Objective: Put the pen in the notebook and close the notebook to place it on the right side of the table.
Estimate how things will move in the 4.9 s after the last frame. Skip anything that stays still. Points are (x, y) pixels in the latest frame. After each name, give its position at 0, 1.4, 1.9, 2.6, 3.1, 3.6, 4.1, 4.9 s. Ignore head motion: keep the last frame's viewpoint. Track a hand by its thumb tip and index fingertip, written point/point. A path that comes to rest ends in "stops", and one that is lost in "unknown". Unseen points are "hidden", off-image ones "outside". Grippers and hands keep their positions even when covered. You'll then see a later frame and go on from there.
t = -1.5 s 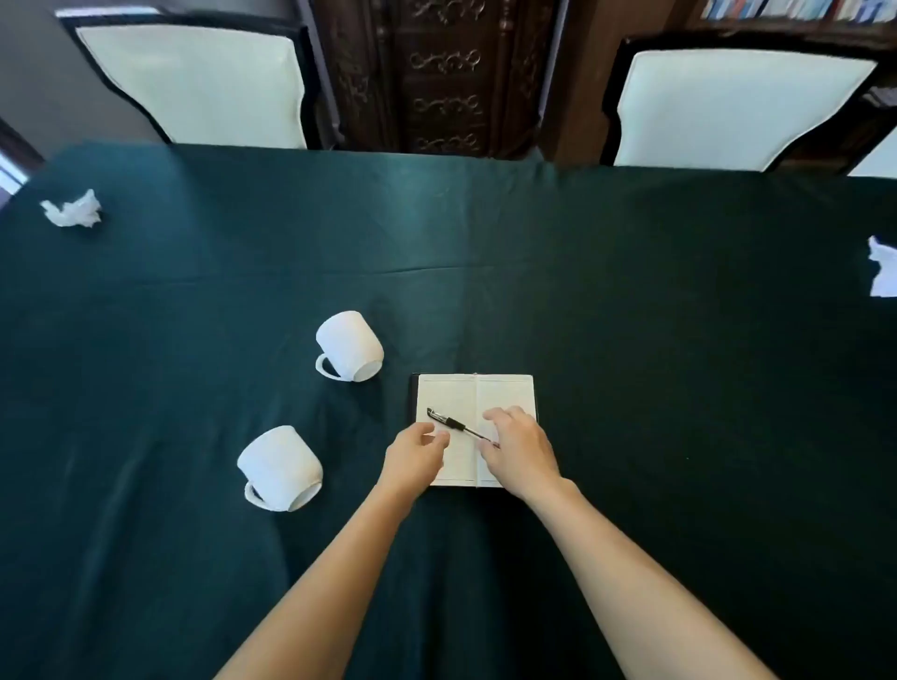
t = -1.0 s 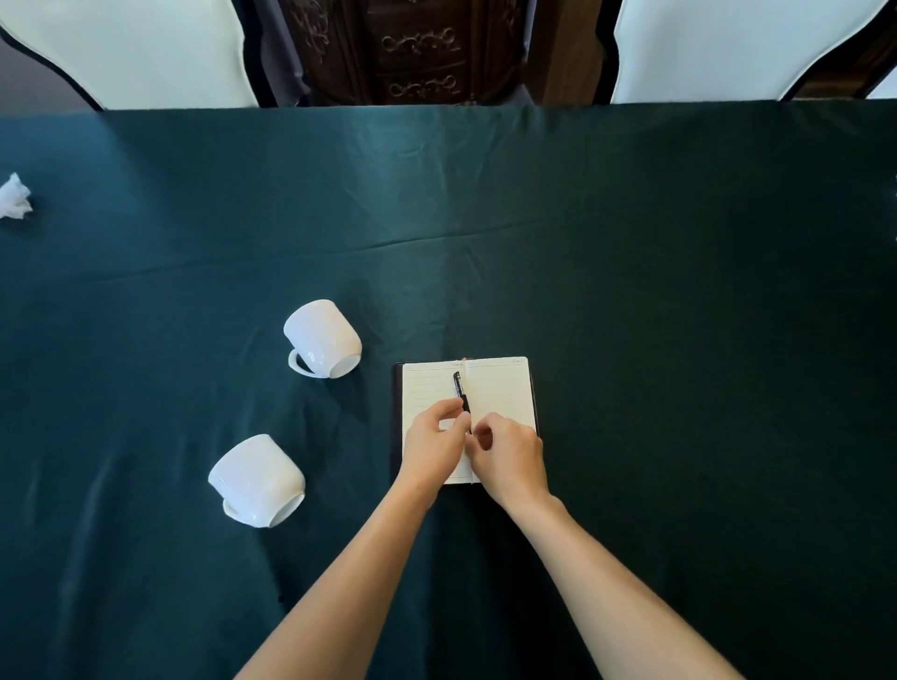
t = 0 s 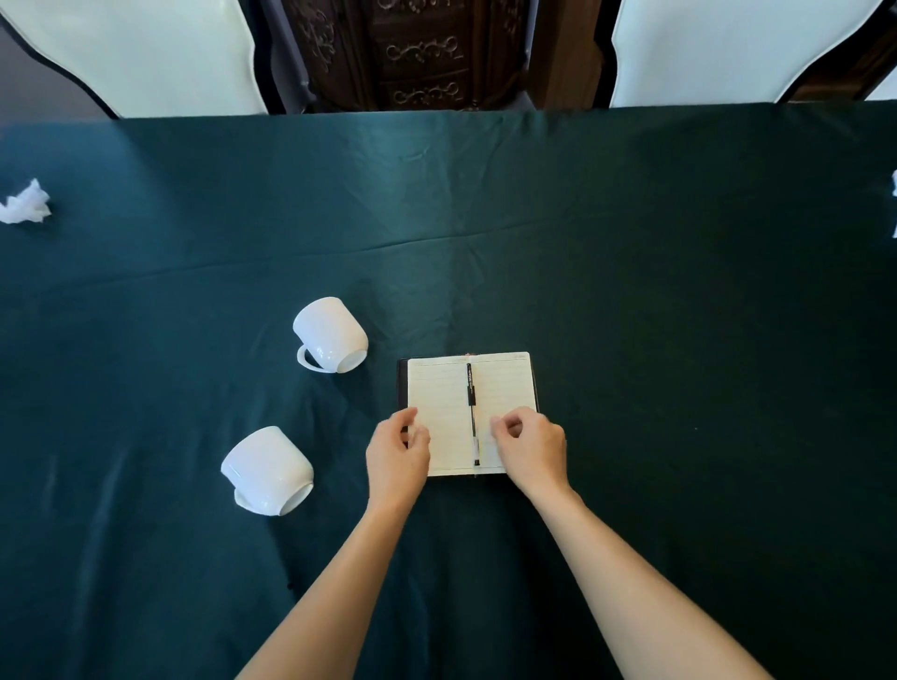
brown leather notebook: (469, 414) (512, 412) (524, 485) outside hidden hidden hidden hidden
left hand: (418, 427)/(415, 409) (518, 468)/(506, 417) (481, 447)/(465, 388) outside unknown
right hand: (498, 417)/(499, 431) (531, 428)/(534, 423) (556, 511)/(548, 487) outside unknown

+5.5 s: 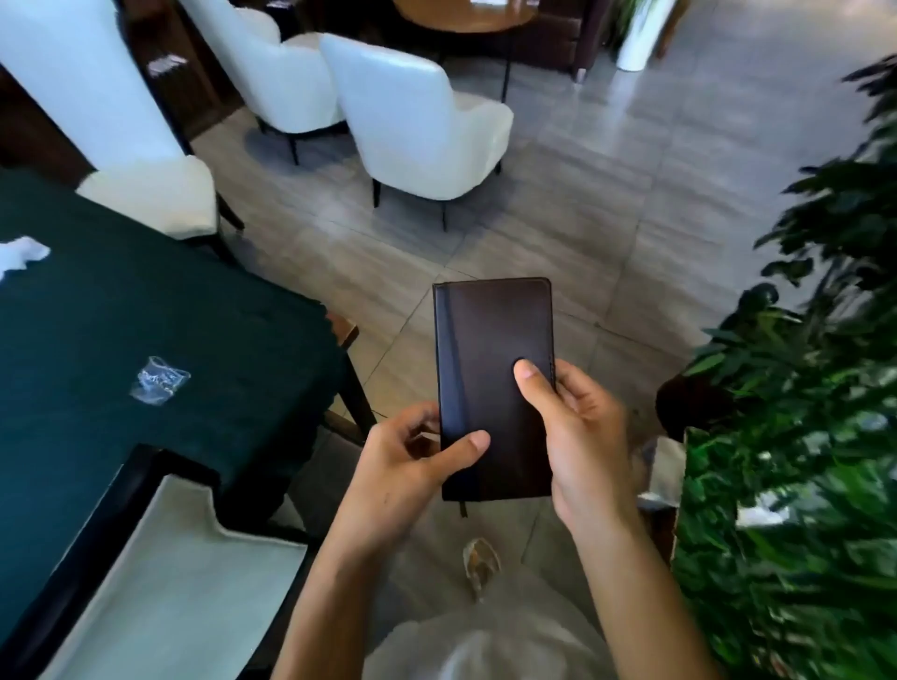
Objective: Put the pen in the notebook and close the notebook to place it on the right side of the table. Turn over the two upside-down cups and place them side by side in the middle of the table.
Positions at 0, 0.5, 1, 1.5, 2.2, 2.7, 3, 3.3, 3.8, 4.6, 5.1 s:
brown leather notebook: (495, 388) (361, 294) (239, 267) (230, 300) (244, 307) (233, 295) (248, 308) hidden hidden hidden hidden
left hand: (479, 434)/(477, 415) (374, 349)/(368, 343) (265, 308)/(258, 308) (249, 324)/(245, 335) (271, 346)/(256, 359) (233, 340)/(217, 353) (76, 351)/(49, 366) outside unknown
right hand: (522, 368)/(516, 357) (381, 287)/(369, 275) (275, 296)/(259, 272) (254, 316)/(261, 308) (267, 320)/(271, 307) (255, 317)/(222, 281) (120, 319)/(67, 276) outside outside unknown

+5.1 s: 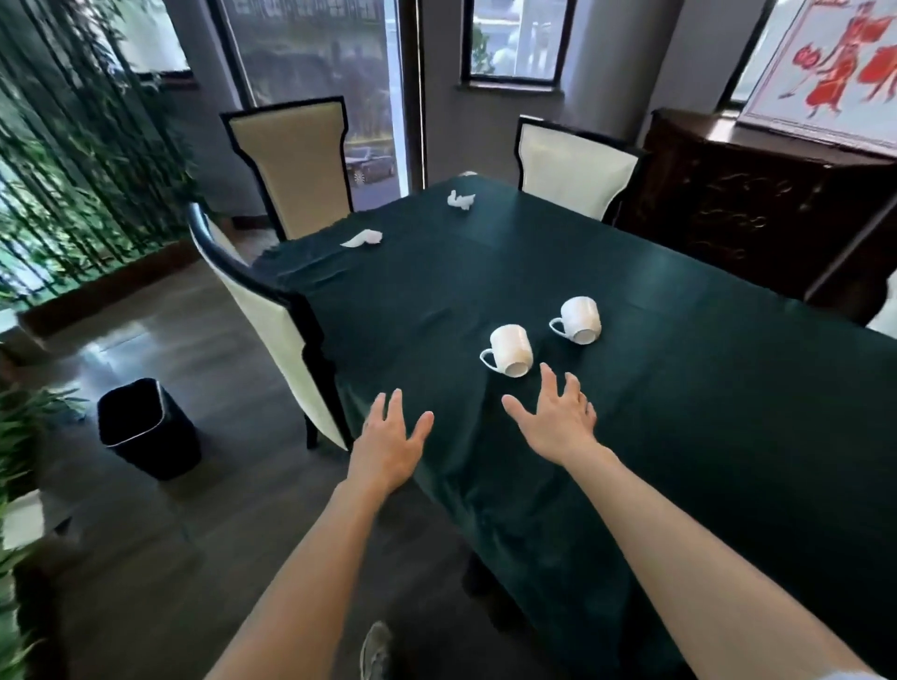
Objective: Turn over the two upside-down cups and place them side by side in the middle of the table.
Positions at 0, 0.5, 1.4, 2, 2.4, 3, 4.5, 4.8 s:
white ceramic cup: (510, 351) (510, 351) (509, 344) (478, 338) (457, 347) (454, 355) stops
left hand: (428, 413)/(394, 389) (412, 345)/(410, 355) (488, 330)/(492, 350) (457, 345)/(471, 345) (439, 360)/(448, 357) (428, 360)/(436, 361) (556, 309)/(564, 322) (550, 306)/(557, 311)
right hand: (508, 394)/(548, 366) (462, 357)/(501, 333) (485, 351)/(527, 339) (462, 352)/(494, 332) (434, 356)/(470, 339) (429, 362)/(471, 343) (561, 315)/(607, 309) (561, 308)/(600, 314)

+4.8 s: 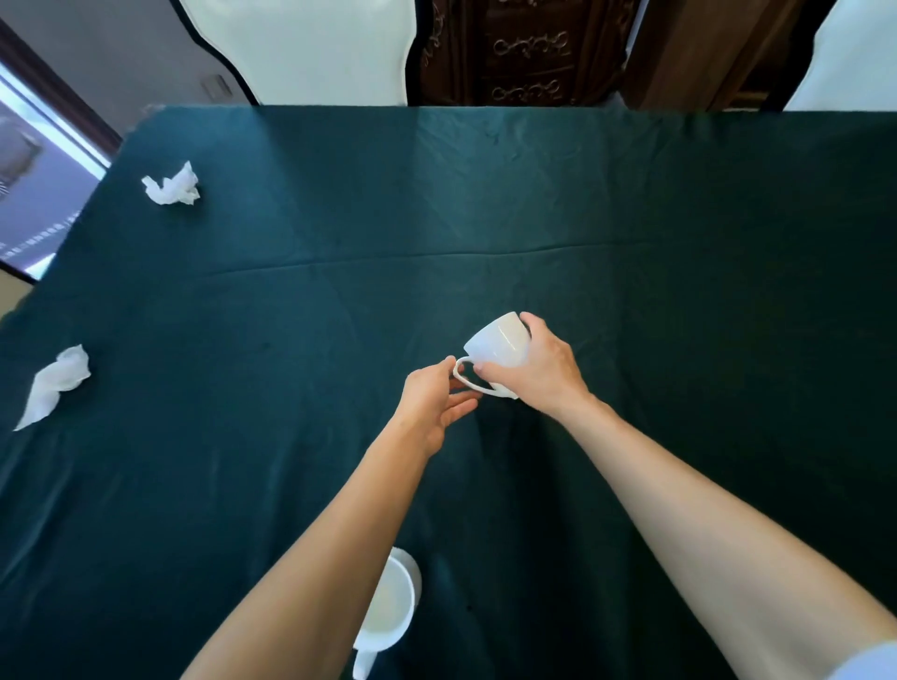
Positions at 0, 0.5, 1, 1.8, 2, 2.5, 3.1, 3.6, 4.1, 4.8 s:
white ceramic cup: (390, 600) (390, 600) (390, 600) (390, 600) (390, 600) (390, 600) (380, 595) (377, 586) outside outside
white ceramic cup: (498, 351) (482, 454) (484, 623) (481, 634) (482, 627) (483, 628) (480, 618) (470, 632) outside outside
left hand: (452, 363)/(470, 371) (451, 469)/(466, 485) outside outside outside outside/(345, 669) (371, 664)/(386, 667) (363, 642)/(381, 664) outside outside
right hand: (475, 366)/(523, 318) (447, 484)/(494, 386) outside/(509, 559) (463, 675)/(501, 576) (470, 671)/(506, 558) outside/(492, 678) (469, 661)/(446, 663) (462, 666)/outside outside outside

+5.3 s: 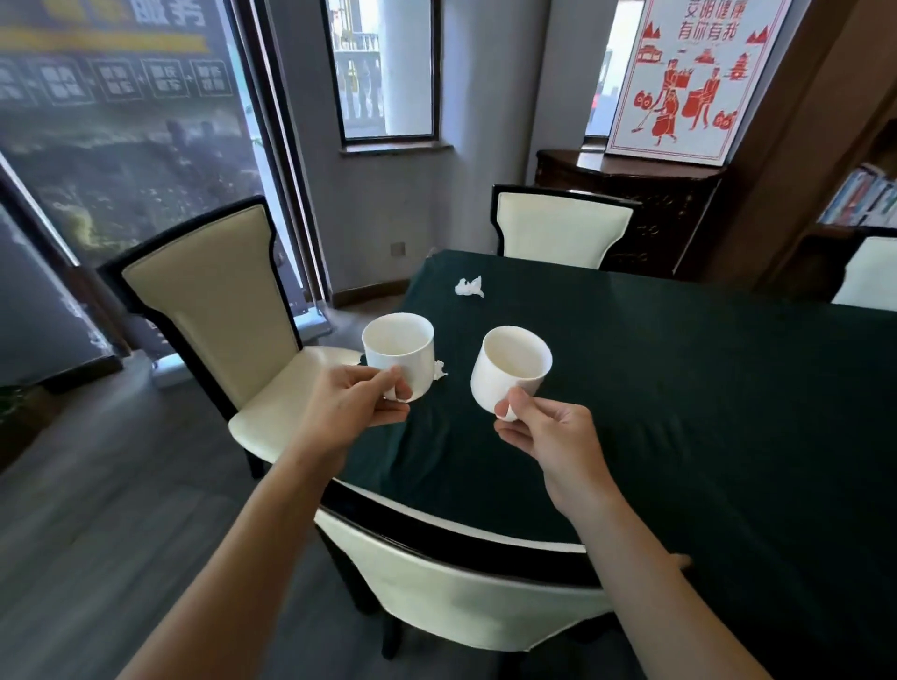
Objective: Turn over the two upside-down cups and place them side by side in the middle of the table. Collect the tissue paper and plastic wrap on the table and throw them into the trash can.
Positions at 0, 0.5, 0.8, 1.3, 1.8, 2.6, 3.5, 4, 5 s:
white ceramic cup: (399, 353) (358, 363) (371, 395) (370, 417) (371, 432) stops
white ceramic cup: (510, 370) (440, 378) (429, 398) (420, 421) (415, 432) stops
long crumpled white tissue: (439, 370) (439, 370) (439, 370) (439, 370) (439, 370) (439, 370) (442, 346) (446, 353) (450, 318)
left hand: (395, 368)/(407, 396) (349, 371)/(359, 383) (361, 403)/(370, 415) (363, 431)/(369, 443) (358, 449)/(361, 459) (388, 363)/(389, 370) (444, 339)/(450, 338) (447, 356)/(451, 348) (449, 328)/(454, 320)
right hand: (513, 391)/(497, 413) (432, 395)/(425, 411) (420, 416)/(413, 427) (407, 444)/(400, 452) (401, 456)/(395, 468) (429, 383)/(432, 381) (445, 337)/(439, 335) (466, 306)/(466, 304) (475, 284)/(473, 287)

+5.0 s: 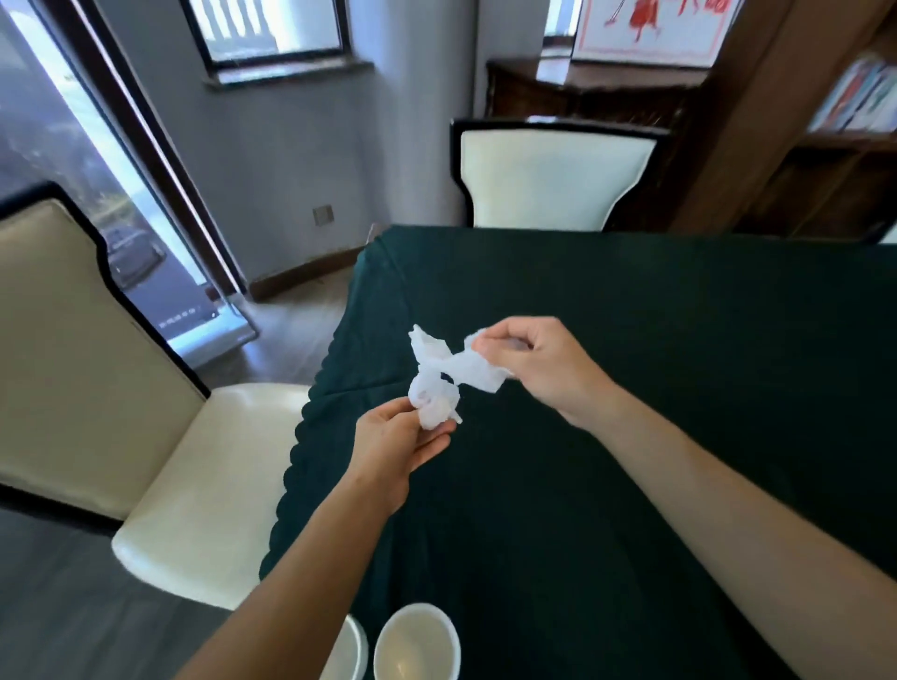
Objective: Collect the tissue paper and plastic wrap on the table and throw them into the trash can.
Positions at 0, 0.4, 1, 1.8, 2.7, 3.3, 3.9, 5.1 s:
long crumpled white tissue: (435, 398) (637, 600) hidden hidden outside outside outside outside
crumpled white tissue: (462, 360) (697, 600) hidden hidden hidden outside outside outside
left hand: (439, 426)/(446, 409) (678, 671)/(682, 628) unknown
right hand: (479, 347)/(475, 351) (709, 674)/(674, 640) unknown

